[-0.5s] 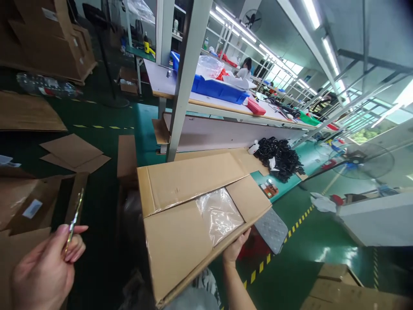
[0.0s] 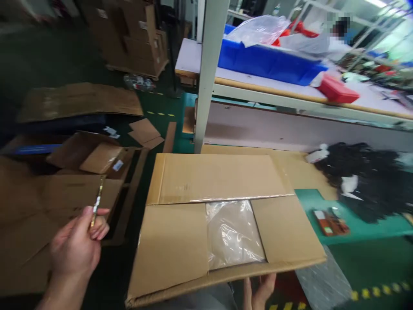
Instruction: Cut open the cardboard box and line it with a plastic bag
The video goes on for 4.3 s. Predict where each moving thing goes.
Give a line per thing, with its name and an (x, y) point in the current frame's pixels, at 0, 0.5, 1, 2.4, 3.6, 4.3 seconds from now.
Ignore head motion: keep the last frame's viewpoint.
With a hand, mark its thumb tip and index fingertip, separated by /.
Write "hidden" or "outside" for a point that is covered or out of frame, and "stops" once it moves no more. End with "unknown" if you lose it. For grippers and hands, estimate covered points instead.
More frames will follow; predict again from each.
cardboard box: (218, 224) (229, 228) (229, 228) (230, 211) (208, 204) (208, 204)
gold-handled scissors: hidden outside (120, 244) (112, 216) (237, 246) (323, 212)

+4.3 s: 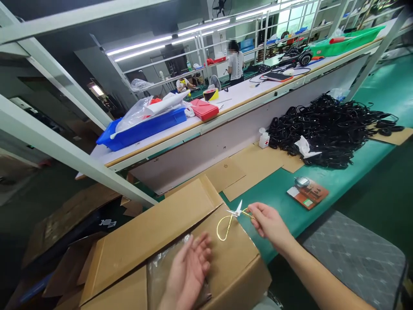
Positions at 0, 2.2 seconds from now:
gold-handled scissors: (232, 219) (215, 238)
right hand: (247, 205)/(247, 214) (240, 218)/(240, 227)

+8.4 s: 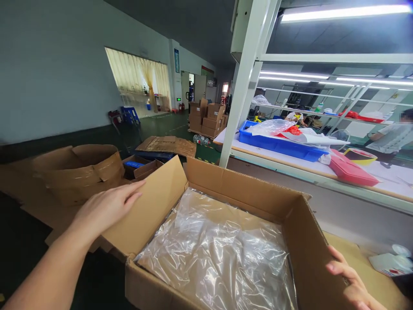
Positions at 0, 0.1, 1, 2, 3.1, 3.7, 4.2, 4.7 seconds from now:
cardboard box: (216, 245) (217, 248) (225, 264) (219, 211) stops
clear plastic liner bag: (216, 254) (216, 254) (228, 263) (212, 253) (211, 224) (221, 205) (221, 207) (221, 209)
left hand: (139, 190)/(145, 181) (143, 193)/(147, 182) (228, 231)/(230, 217) (221, 186)/(217, 183) (192, 153)/(190, 151) (192, 157)/(190, 157) (190, 155)/(187, 156) unknown

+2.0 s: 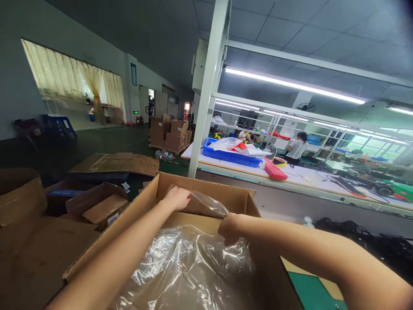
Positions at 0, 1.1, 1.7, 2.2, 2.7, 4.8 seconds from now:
clear plastic liner bag: (190, 258) (187, 234) (195, 213) (196, 213) (195, 219) (173, 221)
left hand: (193, 198)/(189, 197) (162, 170)/(160, 168) (162, 174)/(160, 174) (161, 172)/(157, 174) unknown
right hand: (217, 241)/(219, 235) (257, 195)/(256, 199) (249, 193)/(251, 199) (256, 187)/(256, 190) (250, 183)/(252, 186) unknown

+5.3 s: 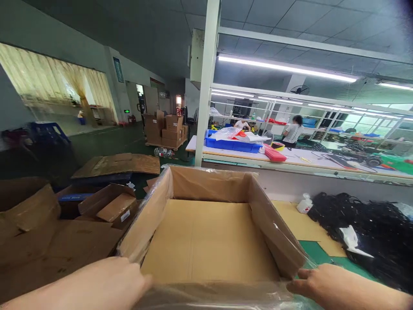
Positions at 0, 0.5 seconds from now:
clear plastic liner bag: (216, 247) outside

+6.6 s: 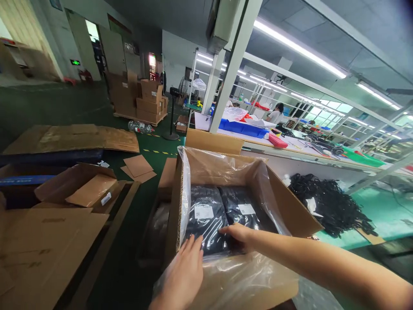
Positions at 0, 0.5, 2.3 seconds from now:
left hand: (199, 250)/(201, 237) (193, 248)/(193, 229) unknown

